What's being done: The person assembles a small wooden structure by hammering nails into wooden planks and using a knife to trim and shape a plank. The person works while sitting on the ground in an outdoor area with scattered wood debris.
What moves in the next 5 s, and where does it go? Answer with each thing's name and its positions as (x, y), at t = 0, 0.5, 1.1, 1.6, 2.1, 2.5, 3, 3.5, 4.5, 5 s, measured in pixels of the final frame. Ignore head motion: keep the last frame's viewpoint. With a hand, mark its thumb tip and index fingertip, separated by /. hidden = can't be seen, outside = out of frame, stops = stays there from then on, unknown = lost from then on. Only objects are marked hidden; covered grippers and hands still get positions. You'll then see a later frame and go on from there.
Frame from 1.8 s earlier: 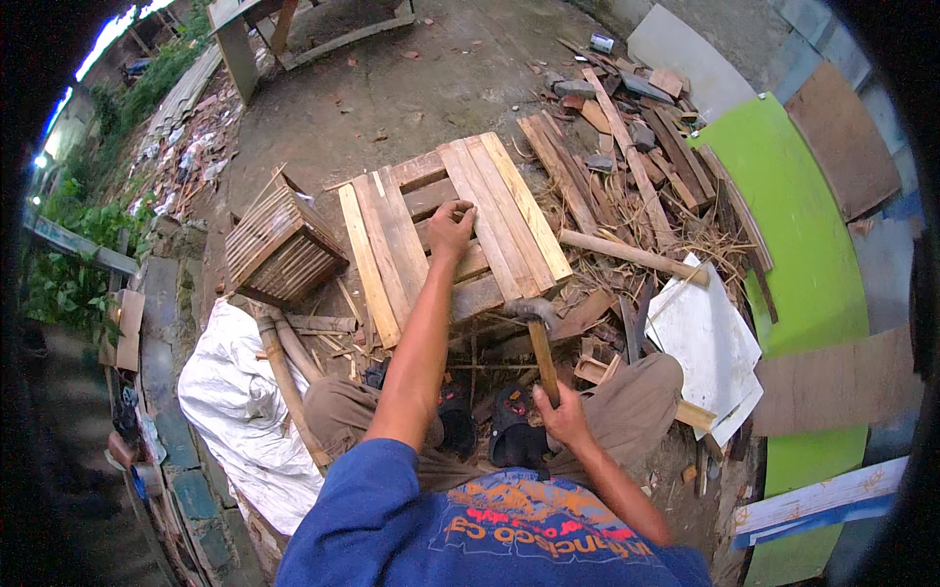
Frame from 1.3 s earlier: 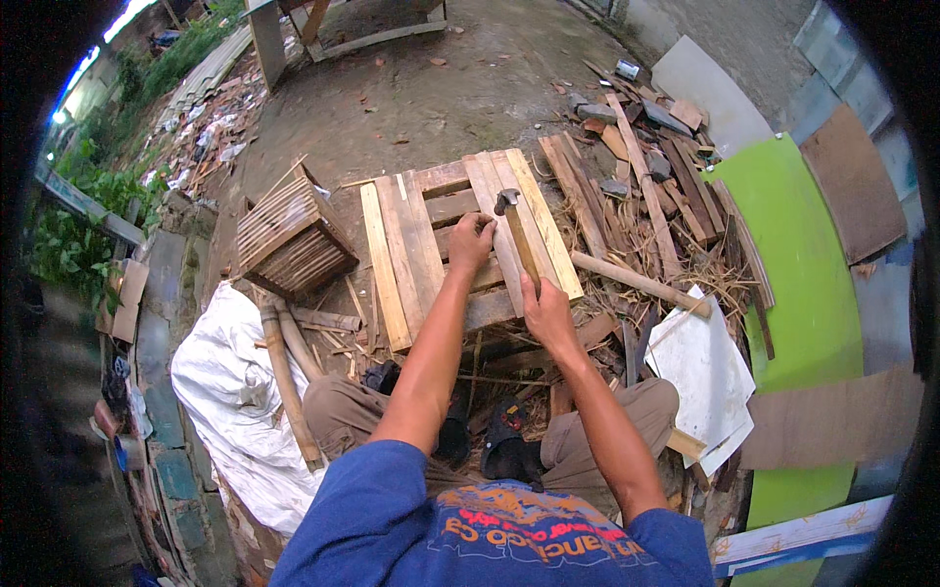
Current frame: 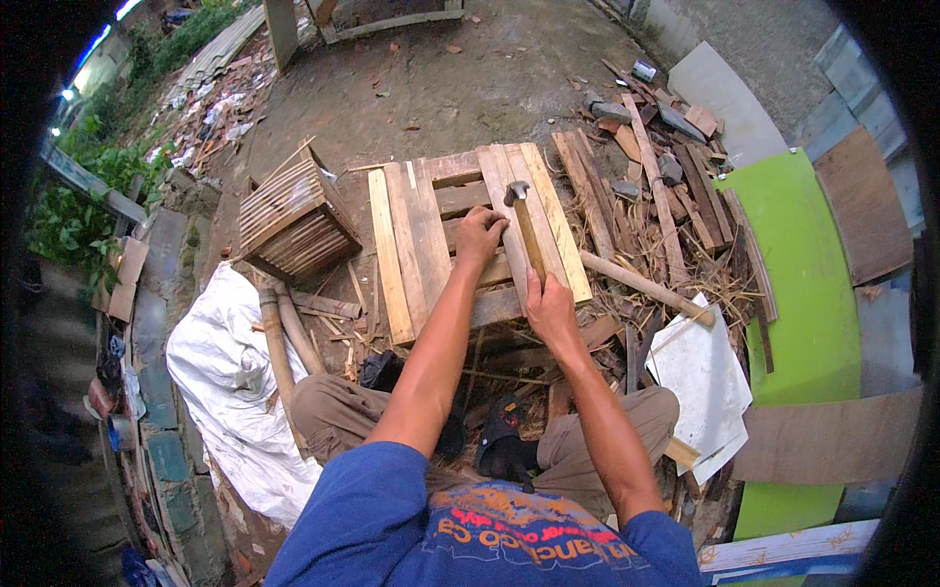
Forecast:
claw hammer with wooden handle: (527, 235) (527, 236) (534, 214) (562, 199) (535, 229) (537, 302) (501, 428) (431, 381) (444, 380) (451, 379)
dark hand saw: (646, 342) (646, 342) (646, 342) (646, 342) (646, 342) (646, 342) (646, 342) (646, 342) (646, 342) (641, 371)
left hand: (506, 221)/(502, 216) (473, 231)/(473, 209) (476, 234)/(473, 212) (476, 235)/(472, 214) (445, 237)/(449, 225) (344, 393)/(350, 390) (397, 390)/(380, 372) (386, 397)/(384, 394) (465, 329)/(457, 305) (482, 310)/(460, 281)
right hand: (532, 271)/(540, 289) (532, 269)/(542, 285) (534, 258)/(540, 272) (555, 251)/(553, 264) (542, 266)/(547, 281) (523, 345)/(525, 359) (514, 441)/(528, 443) (455, 397)/(460, 389) (585, 384)/(586, 391) (571, 403)/(594, 420)

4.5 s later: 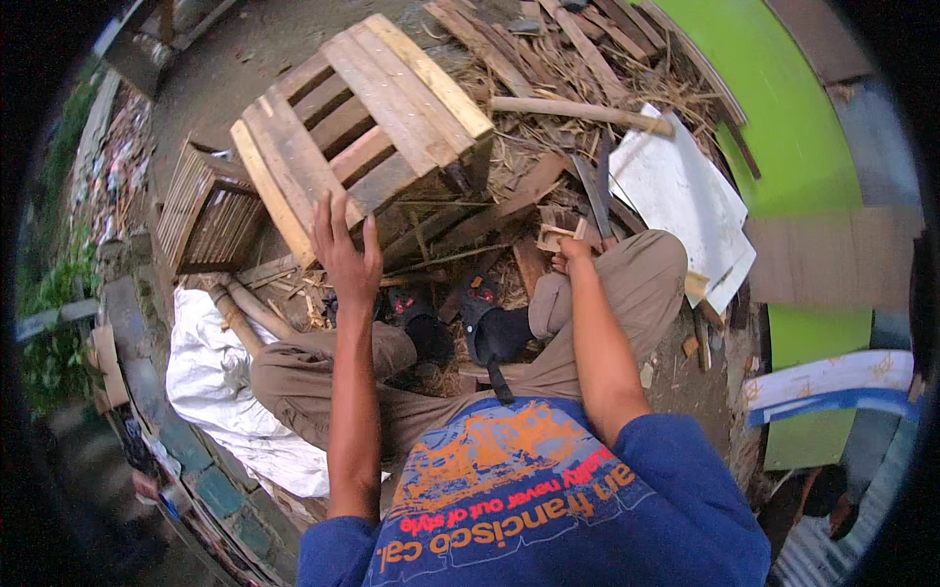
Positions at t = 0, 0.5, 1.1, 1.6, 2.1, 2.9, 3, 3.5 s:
dark hand saw: (602, 179) (610, 201) (579, 198) stops
left hand: (371, 219)/(352, 199) (389, 193)/(351, 175) (399, 192)/(359, 168) (395, 214)/(355, 174) (418, 166)/(389, 139) (382, 134)/(369, 127) stops
right hand: (556, 235)/(561, 242) (549, 260)/(581, 271) (550, 245)/(557, 254) (568, 233)/(560, 241) (569, 208)/(565, 214) (601, 121)/(603, 110) (599, 121)/(600, 110) (598, 131)/(599, 128)

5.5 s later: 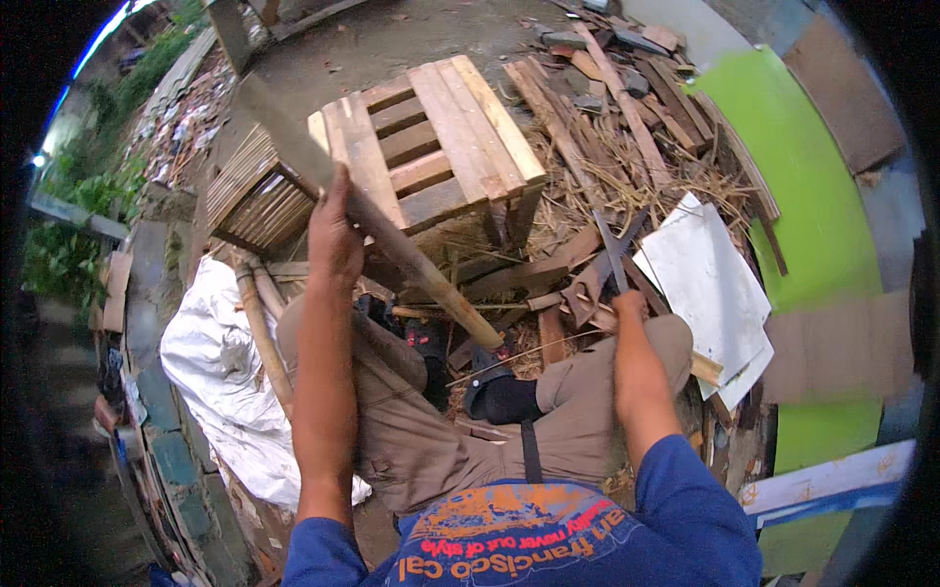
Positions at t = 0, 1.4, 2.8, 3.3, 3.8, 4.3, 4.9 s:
split bamboo plank: (374, 223) (266, 101) (223, 192) (224, 190) (220, 205) (219, 237) (366, 227)
machete with wooden handle: (614, 264) (501, 184) (392, 230) (424, 206) (429, 228) (456, 242) (626, 143)
left hand: (335, 171)/(353, 170) (256, 90)/(268, 83) (215, 196)/(233, 178) (218, 198)/(233, 179) (203, 214)/(222, 194) (171, 260)/(204, 229) (222, 292)/(258, 245)
right hand: (617, 298)/(626, 295) (497, 238)/(505, 230) (403, 260)/(420, 245) (446, 264)/(460, 258) (447, 271)/(461, 264) (459, 286)/(476, 284) (574, 177)/(545, 172)

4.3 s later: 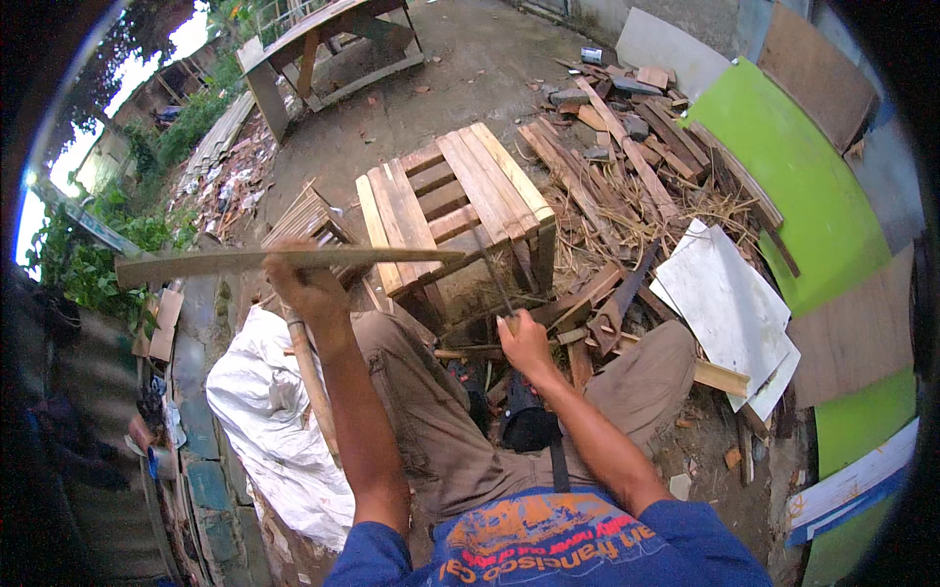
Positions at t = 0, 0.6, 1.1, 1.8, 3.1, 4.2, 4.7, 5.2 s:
split bamboo plank: (301, 258) (423, 252) (531, 129) (352, 92) (324, 184) (340, 173) (329, 159) (317, 157)
machete with wooden handle: (496, 282) (609, 173) (603, 136) (547, 105) (442, 230) (514, 263) (501, 259) (474, 235)
left hand: (263, 265)/(291, 248) (297, 306)/(334, 267) (462, 140)/(460, 122) (283, 40)/(296, 31) (237, 165)/(252, 148) (244, 142)/(258, 127) (210, 150)/(239, 107) (229, 120)/(246, 108)
right hand: (500, 319)/(515, 318) (571, 203)/(554, 206) (582, 20)/(574, 24) (533, 176)/(541, 171) (461, 279)/(463, 241) (526, 313)/(531, 289) (515, 317)/(521, 294) (491, 289)/(494, 268)

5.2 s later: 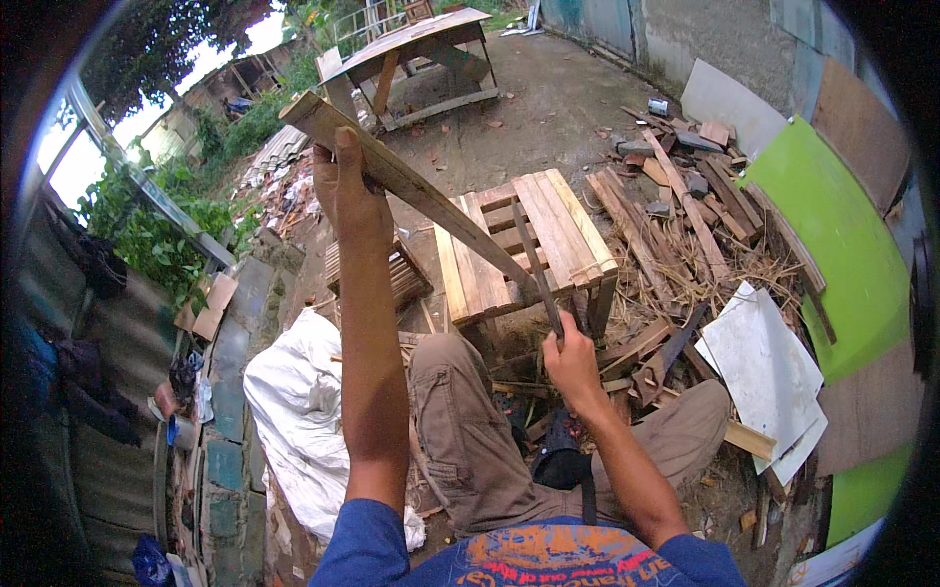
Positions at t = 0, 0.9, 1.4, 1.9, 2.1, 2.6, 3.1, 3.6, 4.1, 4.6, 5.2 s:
split bamboo plank: (411, 188) (434, 143) (469, 168) (463, 165) (442, 150) (444, 173) (436, 192) (422, 192) (405, 197) (427, 198) (408, 267)
machete with wooden handle: (539, 279) (440, 59) (446, 29) (532, 76) (482, 143) (524, 247) (534, 292) (475, 213) (517, 261) (538, 302) (619, 290)
left hand: (331, 137)/(344, 127) (412, 124)/(403, 107) (451, 117)/(441, 102) (430, 119)/(419, 98) (415, 130)/(405, 113) (390, 142)/(381, 120) (358, 140)/(356, 126) (345, 148)/(342, 136) (339, 168)/(328, 151) (340, 159)/(336, 144) (239, 315)/(257, 284)
right hand: (549, 331)/(554, 312) (469, 136)/(470, 89) (487, 109)/(490, 71) (541, 163)/(547, 134) (512, 227)/(518, 201) (537, 294)/(542, 273) (548, 343)/(554, 327) (497, 291)/(503, 255) (536, 320)/(542, 298) (550, 352)/(556, 335) (600, 309)/(591, 319)

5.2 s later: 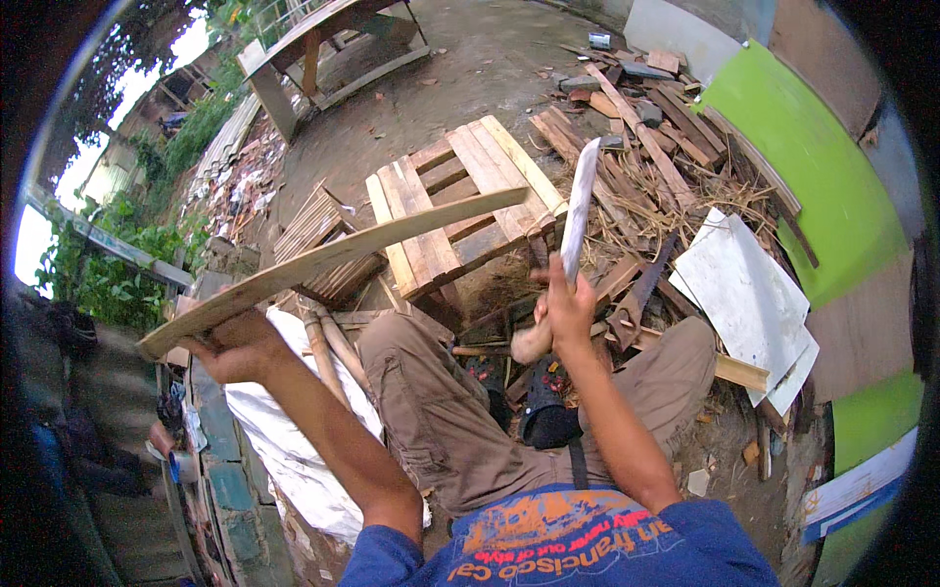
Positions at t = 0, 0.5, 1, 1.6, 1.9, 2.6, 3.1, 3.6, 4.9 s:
split bamboo plank: (338, 252) (426, 229) (489, 169) (414, 198) (360, 149) (326, 140) (359, 122) (373, 106) (383, 100)
machete with wooden handle: (574, 235) (637, 141) (678, 88) (536, 48) (579, 94) (448, 196) (510, 239) (505, 206) outside
left hand: (183, 348)/(191, 312) (273, 361)/(297, 319) (358, 298)/(393, 265) (311, 49)/(354, 55) (207, 64)/(243, 42) (231, 94)/(267, 82) (275, 41)/(306, 33) (312, 35)/(329, 35) unknown
right hand: (556, 259)/(549, 269) (606, 125)/(612, 136) (637, 76)/(649, 74) (482, 73)/(497, 68) (548, 159)/(546, 154) (476, 257)/(477, 228) (521, 285)/(525, 267) (513, 254)/(518, 232) (400, 21)/(418, 1)

